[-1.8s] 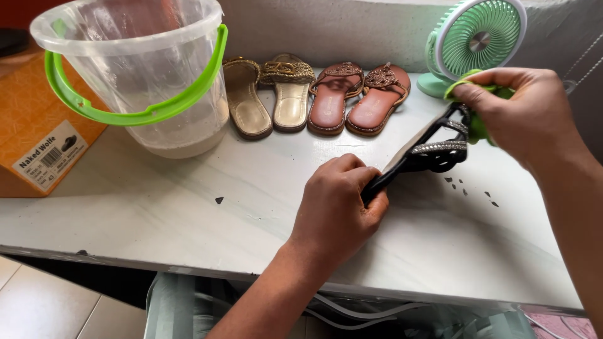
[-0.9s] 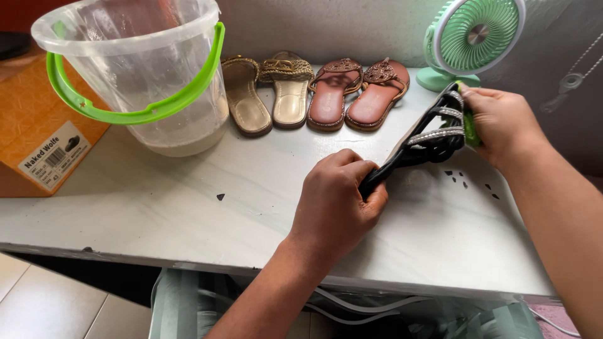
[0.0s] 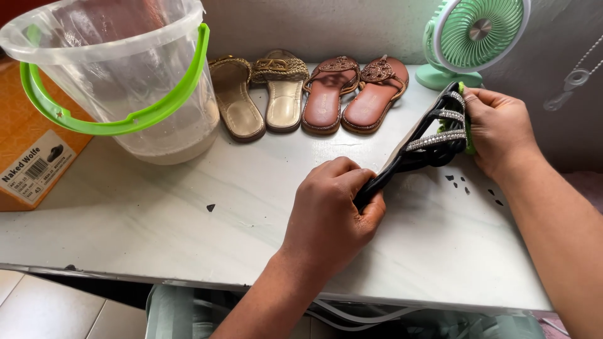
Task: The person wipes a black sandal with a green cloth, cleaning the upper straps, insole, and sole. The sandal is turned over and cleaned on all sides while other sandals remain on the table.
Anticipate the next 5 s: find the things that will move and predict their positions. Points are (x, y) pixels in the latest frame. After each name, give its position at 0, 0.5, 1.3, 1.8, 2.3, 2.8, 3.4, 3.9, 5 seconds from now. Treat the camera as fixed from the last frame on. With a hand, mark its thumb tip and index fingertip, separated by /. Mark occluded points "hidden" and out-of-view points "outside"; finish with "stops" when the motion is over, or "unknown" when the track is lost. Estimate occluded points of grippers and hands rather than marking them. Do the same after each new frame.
black sandal with rhinestone straps: (415, 149) (411, 148) (378, 166) (370, 173) (353, 168) (370, 108) (403, 92) (378, 176) (388, 145)
green cloth: (468, 122) (461, 132) (466, 117) (466, 117) (462, 116) (469, 100) (471, 100) (501, 150) (477, 187)
left hand: (375, 195)/(374, 194) (373, 194)/(375, 181) (346, 177)/(341, 185) (356, 170)/(334, 154) (422, 146)/(389, 115) (386, 58)/(389, 59) (368, 105)/(407, 57) (376, 200)/(417, 181) (421, 190)/(442, 93)
right hand: (470, 83)/(459, 84) (460, 88)/(448, 92) (477, 87)/(468, 89) (478, 88)/(468, 90) (473, 85)/(461, 91) (484, 71)/(469, 71) (490, 68)/(480, 66) (524, 119)/(518, 110) (483, 168)/(484, 146)

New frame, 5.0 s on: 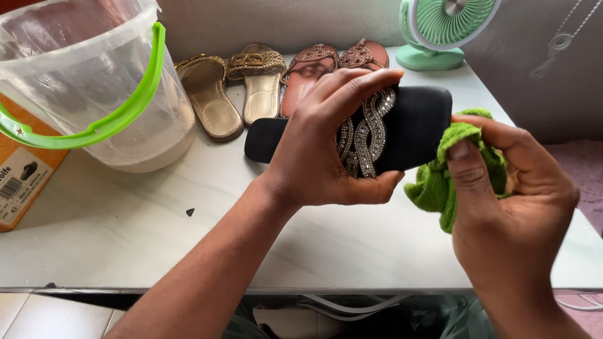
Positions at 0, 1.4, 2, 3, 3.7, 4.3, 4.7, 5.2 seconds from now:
black sandal with rhinestone straps: (353, 134) (327, 94) (344, 120) (355, 116) (381, 54) (361, 122) (362, 131) (349, 145)
green cloth: (450, 169) (417, 109) (464, 114) (460, 85) (463, 62) (456, 43) (418, 106) (404, 123)
left hand: (394, 177)/(401, 74) (379, 129)/(354, 16) (400, 159)/(385, 52) (403, 155)/(397, 51) (435, 76)/outside (398, 48)/(385, 36) (382, 58)/(368, 50) (375, 77)/(354, 79)
right hand: (455, 150)/(455, 126) (411, 73)/(422, 65) (436, 93)/(447, 82) (466, 50)/(460, 45) (452, 30)/(471, 17) (449, 4)/outside (422, 64)/(429, 56) (406, 91)/(414, 85)

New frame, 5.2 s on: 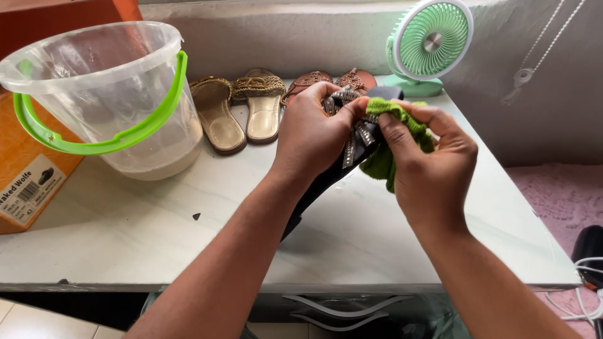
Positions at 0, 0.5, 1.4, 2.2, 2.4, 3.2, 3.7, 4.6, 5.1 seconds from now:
black sandal with rhinestone straps: (345, 158) (350, 206) (356, 206) (357, 207) (364, 204) (346, 204) (342, 209) stops
green cloth: (391, 141) (392, 142) (376, 137) (354, 149) (410, 155) (371, 146) (342, 140) (324, 173) (342, 152)
left hand: (367, 103)/(350, 103) (363, 142)/(331, 135) (375, 209)/(341, 160) (376, 209)/(353, 179) (382, 211)/(363, 174) (388, 215)/(378, 203) (385, 215)/(379, 205) (387, 211)/(380, 196) (384, 210)/(376, 203)
right hand: (392, 115)/(399, 110) (382, 142)/(383, 129) (378, 151)/(363, 142) (358, 160)/(348, 143) (401, 167)/(394, 154) (385, 147)/(376, 139) (356, 146)/(343, 135) (337, 166)/(323, 162) (359, 156)/(345, 143)

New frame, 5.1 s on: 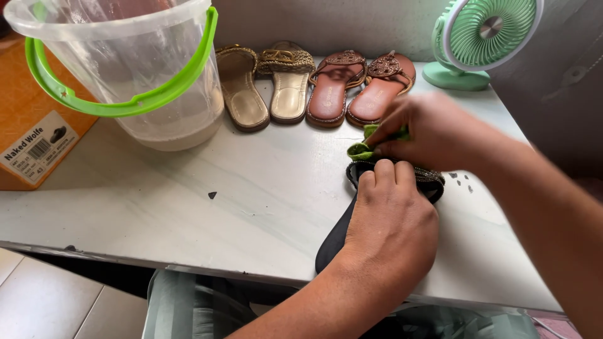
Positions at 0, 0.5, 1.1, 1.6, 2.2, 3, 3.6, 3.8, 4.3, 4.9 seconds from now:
green cloth: (372, 143) (381, 139) (479, 133) (467, 122) (399, 153) (425, 166) (450, 157) (413, 124) (444, 134) (435, 140)
left hand: (415, 212)/(405, 203) (414, 213)/(402, 198) (465, 196)/(404, 139) (399, 155)/(380, 125) (369, 149)/(370, 150) (365, 160)/(366, 166) (365, 161)/(365, 167) (365, 160)/(366, 165) (362, 159)/(364, 165) (359, 160)/(361, 164)
right hand: (390, 149)/(376, 134) (395, 148)/(388, 137) (484, 136)/(481, 123) (467, 123)/(464, 109) (418, 153)/(383, 128) (443, 173)/(410, 156) (452, 164)/(429, 146) (421, 149)/(413, 105) (449, 156)/(427, 132) (441, 167)/(419, 142)

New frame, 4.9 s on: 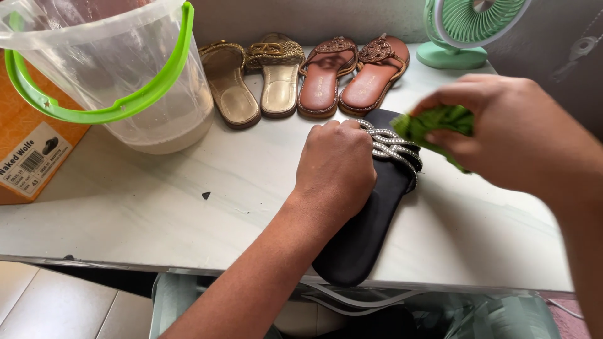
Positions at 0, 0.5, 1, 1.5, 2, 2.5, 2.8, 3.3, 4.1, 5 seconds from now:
black sandal with rhinestone straps: (372, 198) (373, 199) (374, 202) (372, 201) (374, 200) (373, 199) (374, 201) (370, 203) (371, 201) (372, 176)
green cloth: (433, 127) (432, 181) (415, 180) (403, 120) (402, 131) (390, 124) (382, 125) (376, 115) (416, 130) (463, 120)
left hand: (355, 152)/(358, 156) (358, 156)/(360, 161) (362, 156)/(361, 159) (360, 155)/(361, 159) (362, 153)/(361, 157) (361, 156)/(361, 158) (360, 155)/(361, 157) (353, 158)/(358, 163) (357, 158)/(358, 163) (364, 107)/(354, 120)
right hand: (441, 155)/(417, 130) (439, 197)/(423, 169) (436, 193)/(399, 173) (410, 134)/(395, 107) (416, 141)/(393, 131) (400, 137)/(381, 122) (397, 143)/(370, 125) (384, 135)/(373, 114) (426, 138)/(399, 126) (459, 135)/(448, 91)

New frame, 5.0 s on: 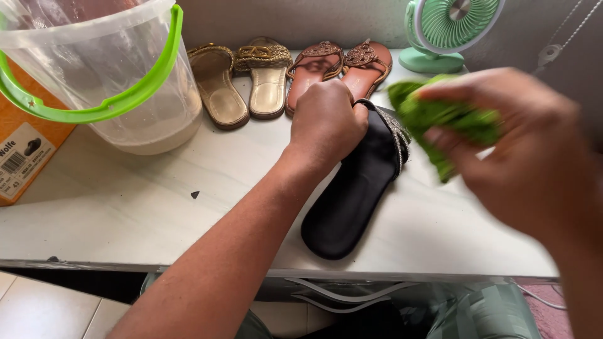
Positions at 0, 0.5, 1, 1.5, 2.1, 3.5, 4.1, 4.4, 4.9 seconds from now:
black sandal with rhinestone straps: (360, 176) (374, 181) (377, 185) (367, 192) (364, 185) (370, 192) (372, 188) (375, 186) (370, 182)
green cloth: (443, 121) (468, 106) (533, 137) (388, 179) (357, 153) (363, 134) (365, 144) (390, 114) (369, 156)
left hand: (352, 109)/(342, 122) (361, 131)/(354, 121) (364, 180)/(351, 166) (363, 265)/(361, 231) (360, 267)/(367, 232) (376, 268)/(373, 224) (369, 270)/(374, 234) (371, 264)/(372, 216) (373, 260)/(371, 217)
right hand: (440, 135)/(429, 94) (491, 83)/(499, 77) outside/(571, 45) (385, 222)/(359, 170) (354, 186)/(352, 162) (341, 147)/(363, 153) (336, 157)/(382, 167) (329, 151)/(382, 168) (367, 164)/(358, 149)

